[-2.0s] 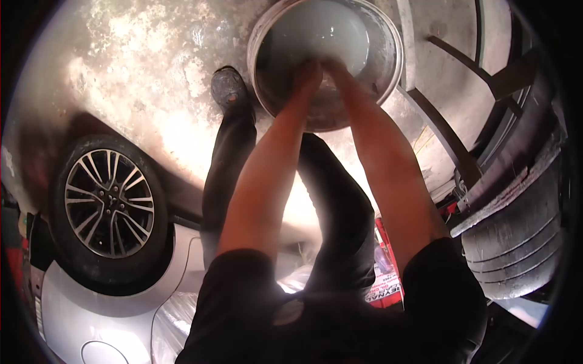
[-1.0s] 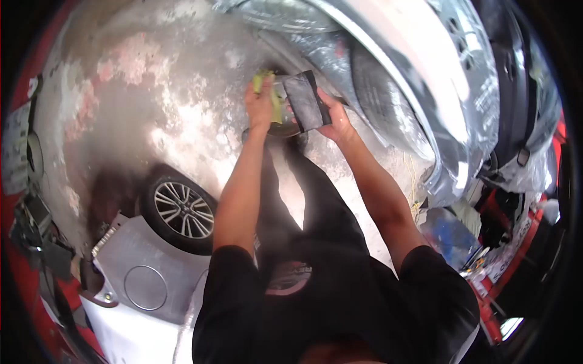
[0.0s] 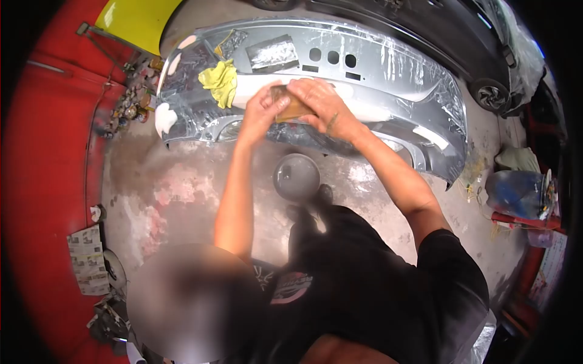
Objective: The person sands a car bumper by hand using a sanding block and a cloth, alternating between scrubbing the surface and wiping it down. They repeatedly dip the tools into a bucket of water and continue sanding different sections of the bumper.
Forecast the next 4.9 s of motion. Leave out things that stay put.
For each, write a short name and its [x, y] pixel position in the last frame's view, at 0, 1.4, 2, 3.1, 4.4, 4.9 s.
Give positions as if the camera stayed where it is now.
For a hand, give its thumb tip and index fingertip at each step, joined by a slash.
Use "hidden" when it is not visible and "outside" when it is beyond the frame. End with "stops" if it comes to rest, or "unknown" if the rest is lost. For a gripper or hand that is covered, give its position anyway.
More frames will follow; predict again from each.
sanding block wrapped in sandpaper: [291, 104] [232, 137] [211, 143] [312, 85] [345, 94] [351, 96]
left hand: [284, 94]/[281, 83] [218, 140]/[217, 124] [200, 146]/[206, 128] [227, 84]/[214, 67] [216, 85]/[207, 72] [215, 88]/[208, 74]
right hand: [301, 116]/[288, 85] [236, 154]/[233, 127] [215, 158]/[213, 130] [314, 98]/[303, 81] [343, 104]/[328, 96] [348, 100]/[333, 95]

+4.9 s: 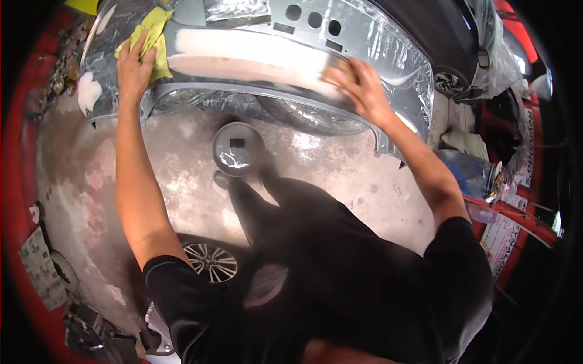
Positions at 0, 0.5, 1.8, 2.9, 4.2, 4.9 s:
yellow cloth: [152, 42] [154, 41] [140, 56] [140, 43] stops
sanding block wrapped in sandpaper: [337, 72] [362, 82] [174, 59] [263, 63] [256, 52] [165, 48]
left hand: [153, 48]/[145, 29] [153, 48]/[149, 28] [134, 56]/[131, 48] [132, 55]/[130, 36] [135, 54]/[133, 36] [137, 58]/[135, 41]
right hand: [332, 76]/[314, 66] [343, 85]/[332, 64] [187, 67]/[164, 64] [262, 68]/[241, 59] [272, 68]/[249, 54] [174, 57]/[155, 52]

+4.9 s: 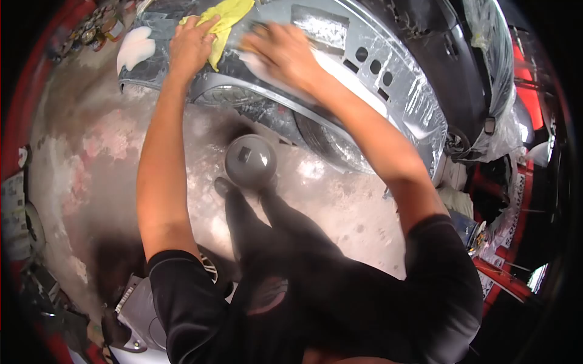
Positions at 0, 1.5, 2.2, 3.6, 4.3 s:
yellow cloth: [223, 23] [206, 21] stops
sanding block wrapped in sandpaper: [258, 39] [231, 24] [305, 68] [312, 72] [233, 27]
left hand: [213, 35]/[219, 16] [201, 25]/[208, 7] [199, 28]/[205, 9] [189, 29]/[199, 5] [189, 33]/[201, 9]
right hand: [262, 52]/[247, 38] [235, 37]/[223, 19] [303, 79]/[291, 58] [317, 89]/[302, 68] [237, 37]/[216, 26]

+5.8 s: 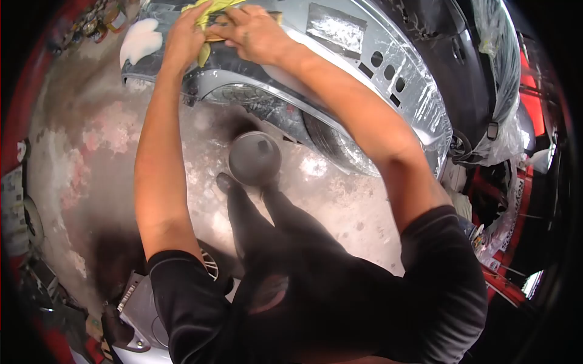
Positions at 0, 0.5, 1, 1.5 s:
yellow cloth: [208, 18] [217, 12] [222, 12] [260, 24]
sanding block wrapped in sandpaper: [232, 26] [249, 22] [286, 36] [427, 168]
left hand: [197, 26]/[211, 0] [200, 23]/outside [201, 29]/[222, 4] [250, 42]/[265, 16]
right hand: [242, 43]/[223, 30] [259, 36]/[244, 18] [286, 48]/[266, 34] [420, 175]/[429, 164]

